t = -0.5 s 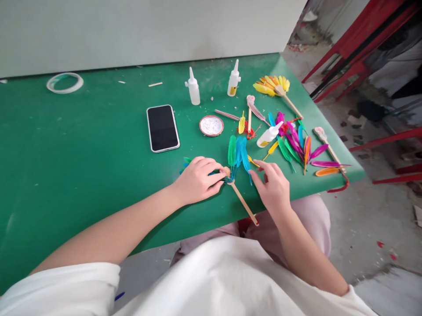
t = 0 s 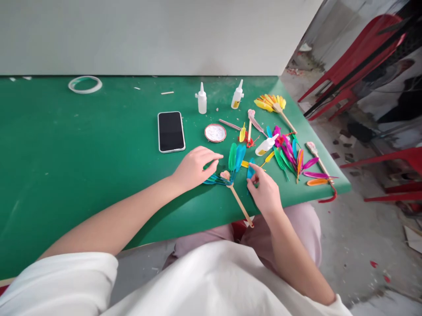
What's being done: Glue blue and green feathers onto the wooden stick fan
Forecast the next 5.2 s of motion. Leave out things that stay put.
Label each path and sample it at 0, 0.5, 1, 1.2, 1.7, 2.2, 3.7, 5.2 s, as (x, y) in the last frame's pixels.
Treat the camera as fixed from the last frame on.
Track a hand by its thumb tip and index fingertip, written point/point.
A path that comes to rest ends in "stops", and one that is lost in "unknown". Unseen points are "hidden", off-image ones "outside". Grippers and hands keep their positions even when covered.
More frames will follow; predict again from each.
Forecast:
glue bottle with yellow label: (266, 146) (266, 146) (266, 146) (266, 146) (266, 146) (266, 146) (279, 148) (248, 163)
blue feather: (251, 170) (250, 168) (252, 165) (253, 163) (253, 167) (248, 155) (212, 154) (217, 162)
left hand: (218, 163)/(223, 159) (234, 157)/(236, 137) (238, 163)/(239, 140) (237, 163)/(239, 140) (235, 155)/(238, 138) (250, 164)/(250, 156) (221, 157)/(219, 157) (226, 161)/(226, 162)
right hand: (252, 180)/(249, 165) (254, 175)/(251, 160) (246, 179)/(236, 172) (241, 180)/(232, 177) (250, 174)/(254, 164) (265, 173)/(266, 162) (302, 121)/(276, 141) (254, 147)/(243, 160)

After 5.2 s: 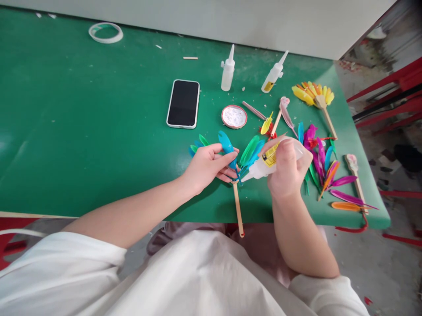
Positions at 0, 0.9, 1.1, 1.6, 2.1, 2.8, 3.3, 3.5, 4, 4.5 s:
glue bottle with yellow label: (269, 162) (274, 155) (270, 157) (277, 166) (266, 160) (264, 160) (265, 163) (265, 165) (267, 163) (271, 162)
right hand: (286, 140)/(262, 155) (335, 130)/(261, 142) (317, 143)/(252, 147) (280, 144)/(264, 155) (280, 134)/(266, 154) (275, 134)/(265, 157) (274, 140)/(270, 164) (270, 142)/(271, 169) (274, 145)/(265, 161) (275, 146)/(264, 160)

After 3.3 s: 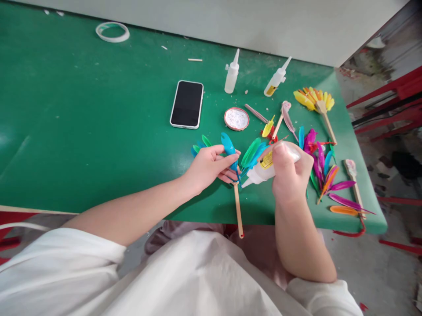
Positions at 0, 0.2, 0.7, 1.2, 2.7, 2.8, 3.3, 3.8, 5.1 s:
glue bottle with yellow label: (268, 165) (268, 167) (270, 165) (274, 164) (272, 169) (272, 169) (301, 156) (310, 153) (297, 150)
blue feather: (229, 148) (230, 148) (230, 150) (230, 149) (232, 150) (232, 150) (232, 150) (223, 113) (260, 124)
left hand: (239, 156)/(240, 155) (239, 156)/(240, 155) (240, 157)/(241, 157) (241, 157)/(241, 157) (245, 159)/(243, 158) (245, 160)/(244, 159) (244, 160)/(242, 159) (234, 130)/(231, 124) (263, 136)/(272, 125)
right hand: (277, 143)/(272, 166) (274, 145)/(273, 172) (277, 148)/(268, 164) (279, 149)/(267, 162) (266, 162)/(263, 168) (264, 163)/(262, 169) (317, 148)/(298, 143) (304, 158)/(315, 146) (253, 149)/(252, 153)

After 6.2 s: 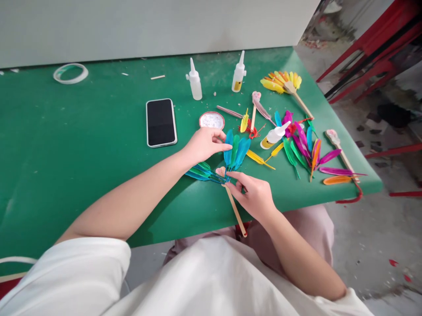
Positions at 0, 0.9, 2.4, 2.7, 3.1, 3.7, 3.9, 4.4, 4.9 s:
left hand: (233, 148)/(226, 145) (230, 150)/(232, 129) stops

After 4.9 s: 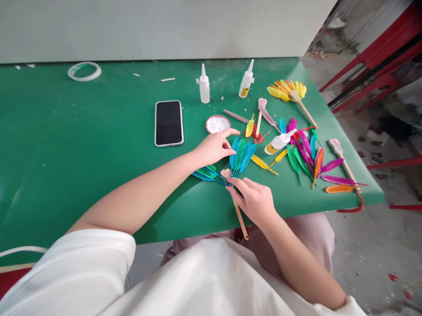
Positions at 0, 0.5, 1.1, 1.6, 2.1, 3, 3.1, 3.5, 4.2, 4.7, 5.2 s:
left hand: (235, 154)/(240, 134) (224, 167)/(231, 170) (224, 174)/(232, 176) (224, 175)/(231, 177) (194, 145)/(205, 131) (212, 181)/(220, 172) (214, 184)/(223, 174) (216, 186)/(226, 175) (225, 195)/(235, 180) (231, 198)/(237, 181) (230, 192)/(236, 178)
right hand: (231, 187)/(228, 180) (230, 187)/(229, 178) (231, 188)/(229, 182) (231, 187)/(230, 183) (231, 187)/(228, 178) (231, 188)/(224, 176) (230, 187)/(224, 176) (231, 188)/(224, 176) (246, 181)/(242, 171) (246, 182)/(239, 172) (242, 185)/(233, 176)

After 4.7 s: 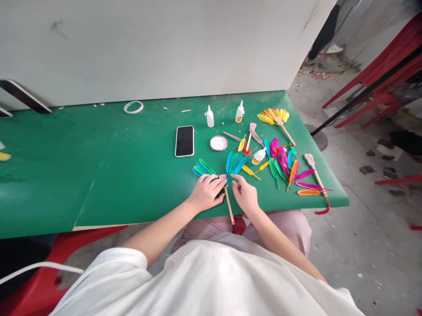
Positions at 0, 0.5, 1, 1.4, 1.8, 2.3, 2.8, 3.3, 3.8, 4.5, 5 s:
blue feather: (290, 159) (290, 159) (290, 159) (290, 159) (290, 159) (290, 159) (292, 163) (289, 161) (288, 163) (213, 165) (212, 165)
left hand: (223, 194)/(228, 182) (223, 189)/(228, 180) (221, 191)/(228, 184) (222, 191)/(227, 184) (222, 191)/(228, 186) (222, 191)/(228, 186) (222, 190)/(227, 186) (223, 190)/(227, 185) (207, 174)/(211, 172) (211, 160)/(211, 146) (210, 161)/(211, 146)
right hand: (234, 183)/(231, 177) (232, 185)/(226, 179) (229, 187)/(223, 179) (230, 186)/(224, 179) (279, 184)/(279, 182) (280, 186)/(280, 189) (298, 183)/(301, 177) (295, 174)/(294, 175) (290, 175)/(290, 175) (224, 179)/(225, 177) (230, 180)/(224, 176)

